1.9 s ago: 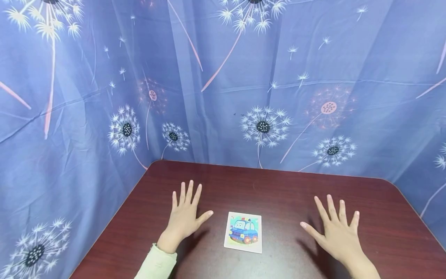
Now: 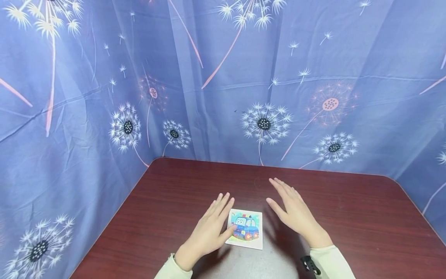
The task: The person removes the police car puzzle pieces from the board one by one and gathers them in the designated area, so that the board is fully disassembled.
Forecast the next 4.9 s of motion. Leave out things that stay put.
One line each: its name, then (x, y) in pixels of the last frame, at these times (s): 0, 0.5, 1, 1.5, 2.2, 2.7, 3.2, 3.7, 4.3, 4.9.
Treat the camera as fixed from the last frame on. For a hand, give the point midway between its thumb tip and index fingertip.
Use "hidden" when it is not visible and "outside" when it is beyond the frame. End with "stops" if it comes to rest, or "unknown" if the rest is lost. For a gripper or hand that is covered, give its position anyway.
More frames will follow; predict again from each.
left hand: (237, 213) (245, 226) (250, 237) (250, 245) (250, 248) (249, 248) unknown
right hand: (271, 190) (258, 193) (247, 199) (239, 207) (238, 214) (239, 216) (239, 216) (239, 215) (237, 213) (243, 208)

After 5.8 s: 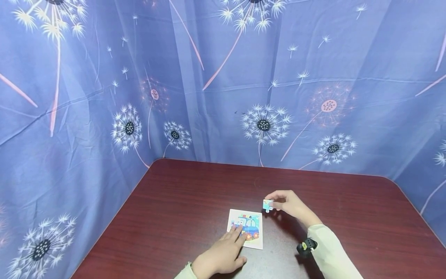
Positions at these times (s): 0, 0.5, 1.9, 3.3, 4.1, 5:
green and yellow corner puzzle piece: (268, 205) (277, 209) (277, 211) hidden (277, 210) (277, 210)
right hand: (270, 203) (278, 206) (281, 208) (249, 209) (242, 219) (245, 219)

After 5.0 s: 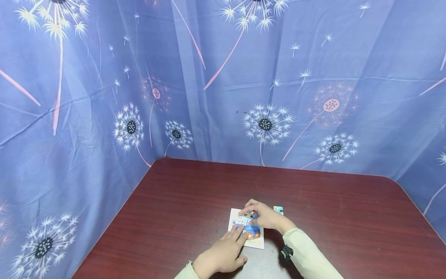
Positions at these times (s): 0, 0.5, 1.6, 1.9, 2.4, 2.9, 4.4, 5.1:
puzzle piece with red siren: (247, 216) (247, 216) (247, 215) (246, 214) (256, 208) (273, 203) (295, 212) (296, 212)
right hand: (246, 219) (246, 219) (249, 214) (249, 213) (259, 207) (276, 201) (299, 211) (294, 205)

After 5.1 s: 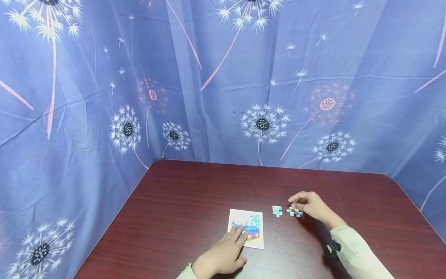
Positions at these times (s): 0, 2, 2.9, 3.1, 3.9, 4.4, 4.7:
turquoise corner puzzle piece: (256, 219) (256, 219) (257, 218) (256, 218) (255, 217) (261, 211) (267, 209)
right hand: (293, 204) (255, 221) (256, 221) (256, 218) (256, 215) (262, 209) (268, 206)

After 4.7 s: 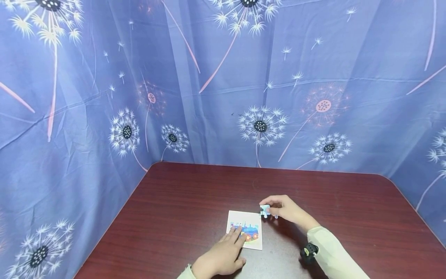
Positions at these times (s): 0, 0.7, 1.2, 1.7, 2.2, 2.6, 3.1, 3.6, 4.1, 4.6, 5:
turquoise corner puzzle piece: (265, 210) (288, 204) (306, 208) (311, 213) stops
right hand: (266, 207) (290, 201) (307, 206) (313, 211) (312, 212) (313, 212) (314, 212) (313, 210) (301, 202) (277, 200) (255, 209)

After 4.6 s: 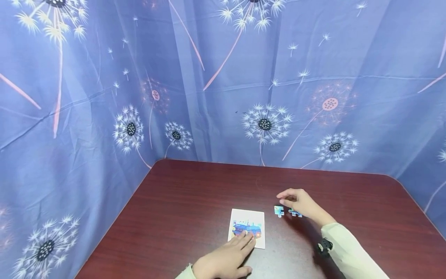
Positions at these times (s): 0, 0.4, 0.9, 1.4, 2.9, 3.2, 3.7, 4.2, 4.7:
blue and white puzzle piece: (238, 226) (238, 226) (238, 226) (238, 224) (244, 216) (252, 210) (265, 209) (280, 213) (282, 224)
right hand: (281, 199) (259, 208) (243, 220) (241, 224) (246, 213) (253, 208) (267, 206) (281, 209) (286, 221)

